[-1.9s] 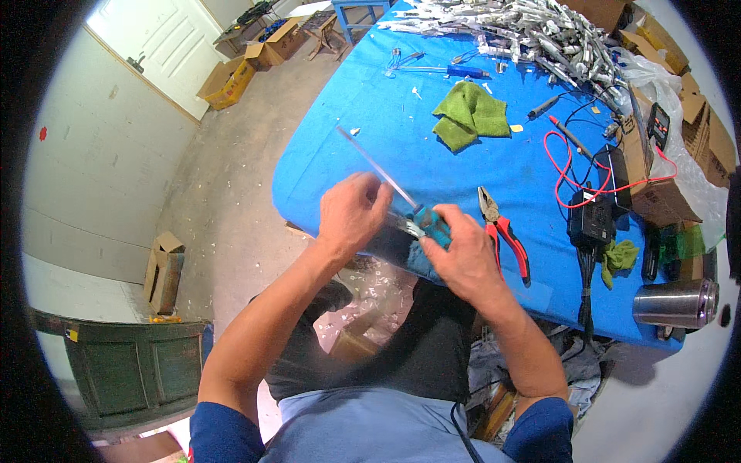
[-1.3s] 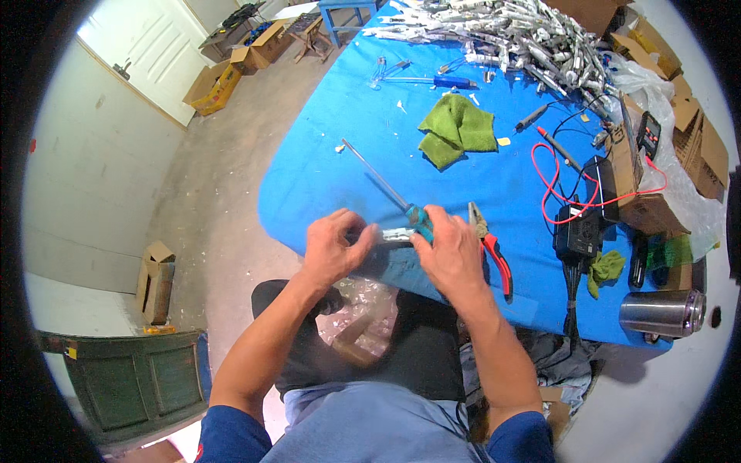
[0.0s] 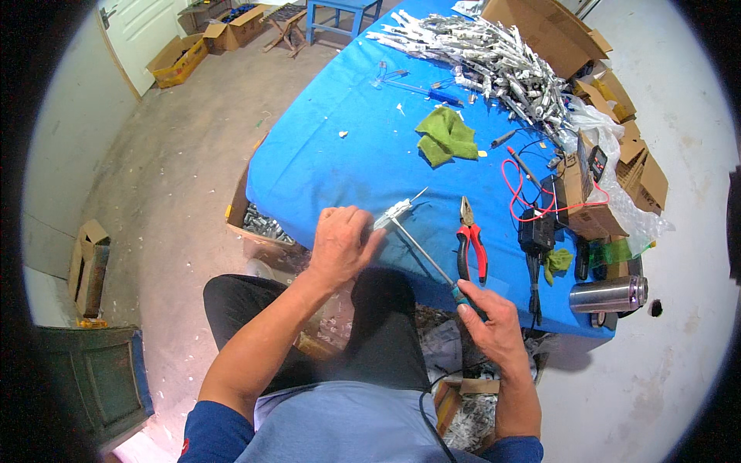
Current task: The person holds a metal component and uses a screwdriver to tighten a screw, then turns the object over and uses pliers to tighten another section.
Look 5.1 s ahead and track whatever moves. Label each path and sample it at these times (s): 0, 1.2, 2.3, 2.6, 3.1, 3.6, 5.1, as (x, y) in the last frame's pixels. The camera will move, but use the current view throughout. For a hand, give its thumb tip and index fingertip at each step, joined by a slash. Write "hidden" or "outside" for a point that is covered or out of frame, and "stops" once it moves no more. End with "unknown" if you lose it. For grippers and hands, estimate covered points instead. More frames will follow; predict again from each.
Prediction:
teal-handled screwdriver: (440, 271) (440, 262) (437, 263) (436, 263) (436, 264) (439, 259) (440, 254)
right hand: (463, 309)/(464, 284) (468, 293)/(460, 274) (460, 296)/(459, 266) (460, 291)/(454, 272) (457, 298)/(456, 270) (467, 294)/(460, 267) (470, 290)/(462, 263)

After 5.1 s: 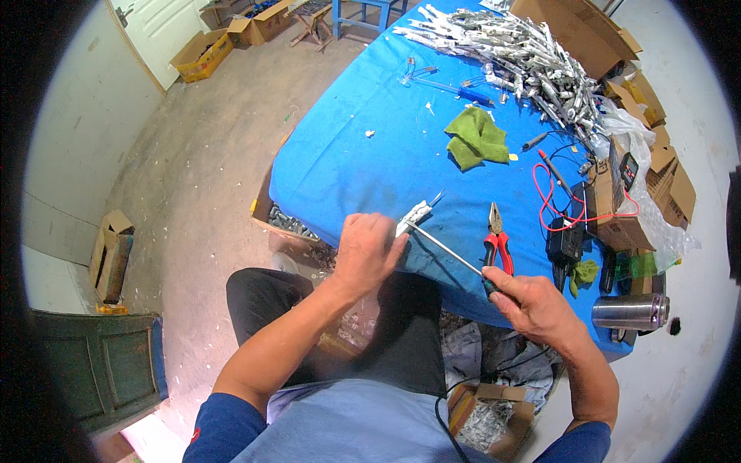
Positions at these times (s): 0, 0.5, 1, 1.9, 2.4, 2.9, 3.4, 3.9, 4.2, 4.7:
left hand: (404, 237)/(392, 230) (404, 239)/(390, 233) (403, 240)/(390, 234) (382, 247)/(367, 245) (387, 242)/(377, 246) stops

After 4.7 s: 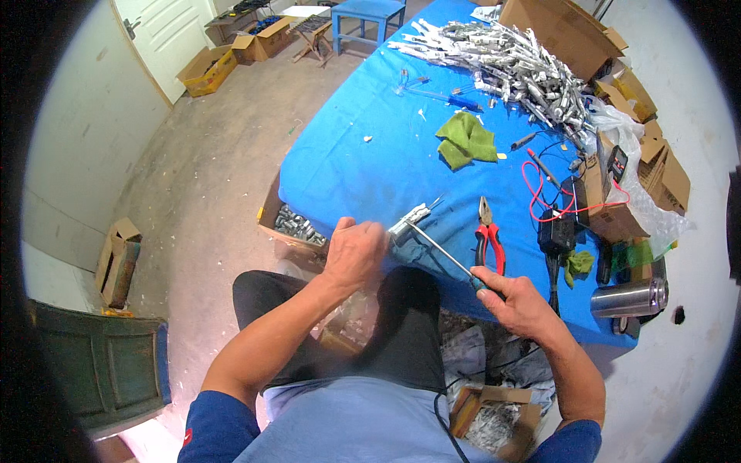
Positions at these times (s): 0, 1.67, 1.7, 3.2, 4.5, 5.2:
teal-handled screwdriver: (457, 264) (404, 278) (403, 277) (457, 301) (449, 308) (456, 300)
white and silver metal component: (408, 221) (417, 322) (416, 321) (401, 251) (403, 242) (404, 242)
left hand: (384, 238)/(374, 243) (397, 310)/(386, 301) (398, 314)/(388, 304) (403, 265)/(387, 274) (401, 258)/(382, 262) (404, 259)/(390, 266)
right hand: (482, 297)/(474, 270) (429, 320)/(416, 301) (429, 318)/(416, 300) (488, 336)/(483, 314) (471, 328)/(462, 316) (477, 334)/(472, 312)

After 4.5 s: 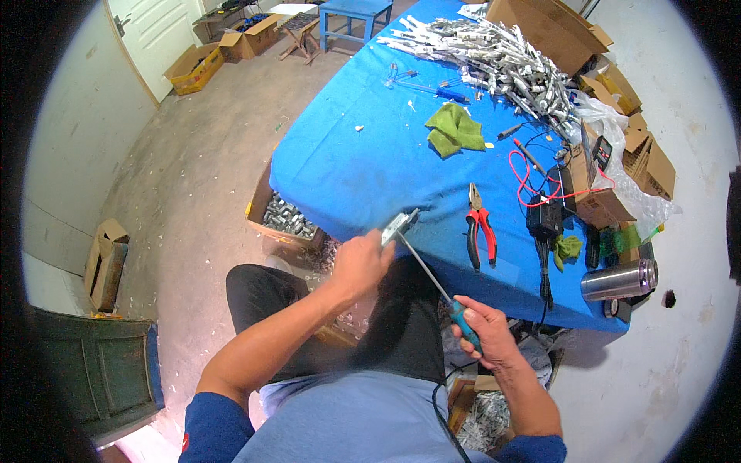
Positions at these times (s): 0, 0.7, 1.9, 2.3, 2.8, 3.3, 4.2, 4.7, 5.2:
teal-handled screwdriver: (442, 292) (449, 283) (448, 280) (453, 277) (453, 271) (457, 269) (444, 261) (462, 255) (448, 255)
right hand: (466, 310)/(455, 299) (472, 315)/(466, 294) (471, 307)/(464, 287) (479, 308)/(473, 283) (478, 303)/(472, 276) (482, 292)/(473, 275) (475, 298)/(465, 272) (489, 273)/(480, 263) (477, 289)/(471, 264)

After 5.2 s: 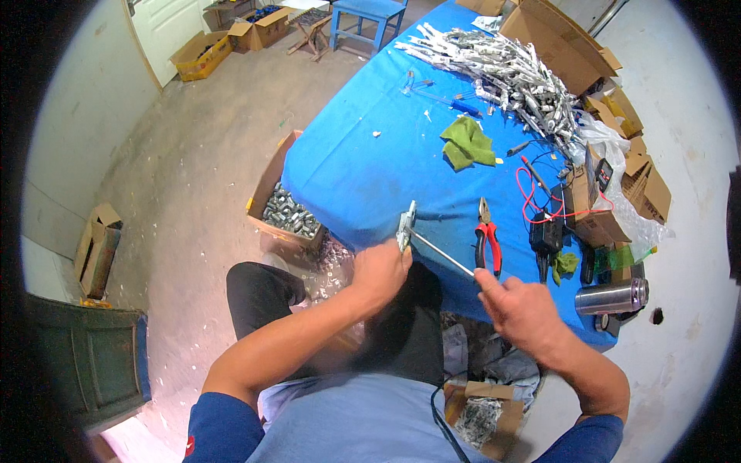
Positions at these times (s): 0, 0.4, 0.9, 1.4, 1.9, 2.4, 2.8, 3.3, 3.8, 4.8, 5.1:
teal-handled screwdriver: (461, 266) (472, 269) (469, 274) (468, 267) (469, 265) (474, 263) (468, 259) (479, 264) stops
right hand: (486, 299)/(482, 276) (499, 288)/(488, 277) (504, 294)/(492, 277) (496, 289)/(488, 274) (493, 286)/(485, 271) (497, 275)/(489, 266) (493, 280)/(486, 261) (501, 276)/(491, 268) (495, 284)/(486, 275) (510, 288)/(500, 276) (502, 288)/(492, 276)

